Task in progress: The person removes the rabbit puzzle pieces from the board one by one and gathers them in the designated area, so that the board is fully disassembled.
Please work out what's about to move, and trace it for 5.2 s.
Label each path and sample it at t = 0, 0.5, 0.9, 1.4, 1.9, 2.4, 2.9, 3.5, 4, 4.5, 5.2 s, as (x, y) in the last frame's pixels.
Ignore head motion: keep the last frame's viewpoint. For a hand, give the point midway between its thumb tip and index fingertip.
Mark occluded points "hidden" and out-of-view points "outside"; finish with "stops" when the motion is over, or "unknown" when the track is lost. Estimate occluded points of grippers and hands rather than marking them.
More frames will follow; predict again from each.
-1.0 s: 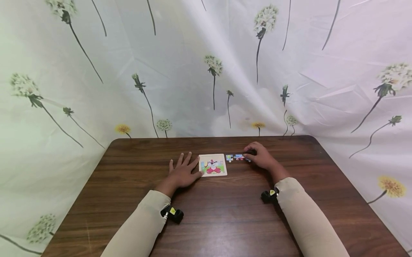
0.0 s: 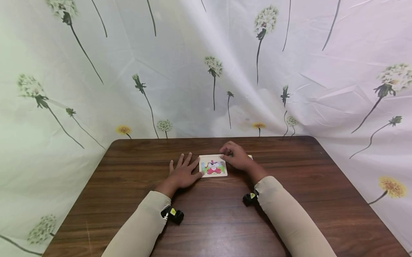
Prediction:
light blue and yellow puzzle piece: (204, 166) (204, 166) (204, 166) (204, 166) (204, 166) (205, 165) (205, 165) (206, 163) (211, 161) (221, 161) (230, 159)
right hand: (212, 154) (203, 158) (201, 161) (200, 164) (200, 164) (200, 163) (201, 163) (201, 160) (206, 158) (215, 158) (224, 158)

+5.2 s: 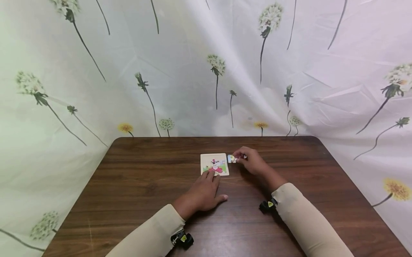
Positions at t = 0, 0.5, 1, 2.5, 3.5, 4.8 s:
right hand: (226, 158) (228, 163) (227, 164) (222, 163) (207, 162) (208, 164)

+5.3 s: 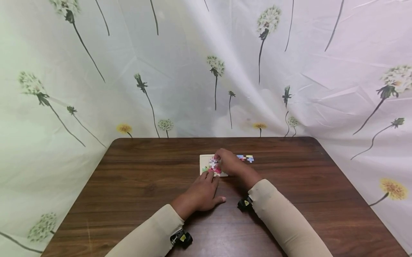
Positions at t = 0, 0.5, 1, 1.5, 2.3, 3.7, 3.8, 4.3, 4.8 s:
rabbit face puzzle piece: (214, 163) (222, 161) (232, 161) (239, 162) (241, 165) (242, 166) (241, 166) (241, 166) hidden
right hand: (207, 163) (215, 161) (224, 162) (231, 164) (235, 165) (236, 166) (235, 166) (230, 164) (222, 163)

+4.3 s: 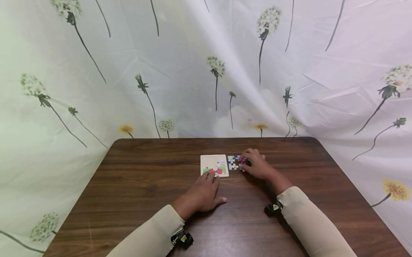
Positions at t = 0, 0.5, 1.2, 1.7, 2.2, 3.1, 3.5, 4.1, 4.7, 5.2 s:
pale blue and white puzzle piece: (222, 165) (222, 165) (222, 165) (221, 165) (221, 164) (220, 164) (222, 162) (235, 161) (244, 162) (251, 164)
right hand: (231, 164) (223, 163) (215, 164) (214, 165) (215, 164) (214, 164) (216, 162) (228, 161) (238, 162) (244, 164)

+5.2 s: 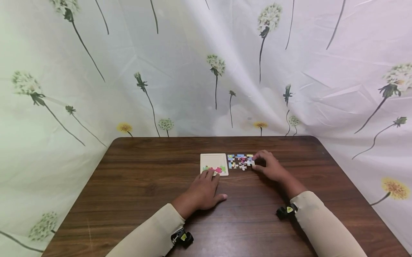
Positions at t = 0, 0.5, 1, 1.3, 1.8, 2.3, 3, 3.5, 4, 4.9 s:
right hand: (244, 163) (245, 164) (246, 166) (246, 166) (246, 166) (246, 163) (239, 159) (233, 158) (222, 159) (201, 166)

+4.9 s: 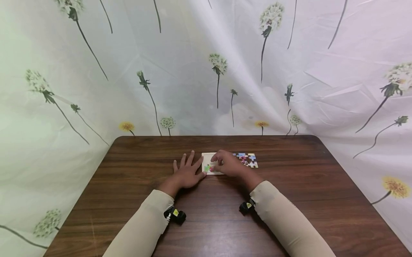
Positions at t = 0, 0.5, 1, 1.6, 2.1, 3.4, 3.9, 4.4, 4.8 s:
green and red corner puzzle piece: (208, 169) (208, 169) (208, 169) (208, 169) (208, 168) (207, 168) (213, 165) (225, 164) (231, 166)
right hand: (203, 165) (201, 168) (203, 169) (203, 168) (203, 168) (201, 168) (206, 165) (218, 164) (225, 165)

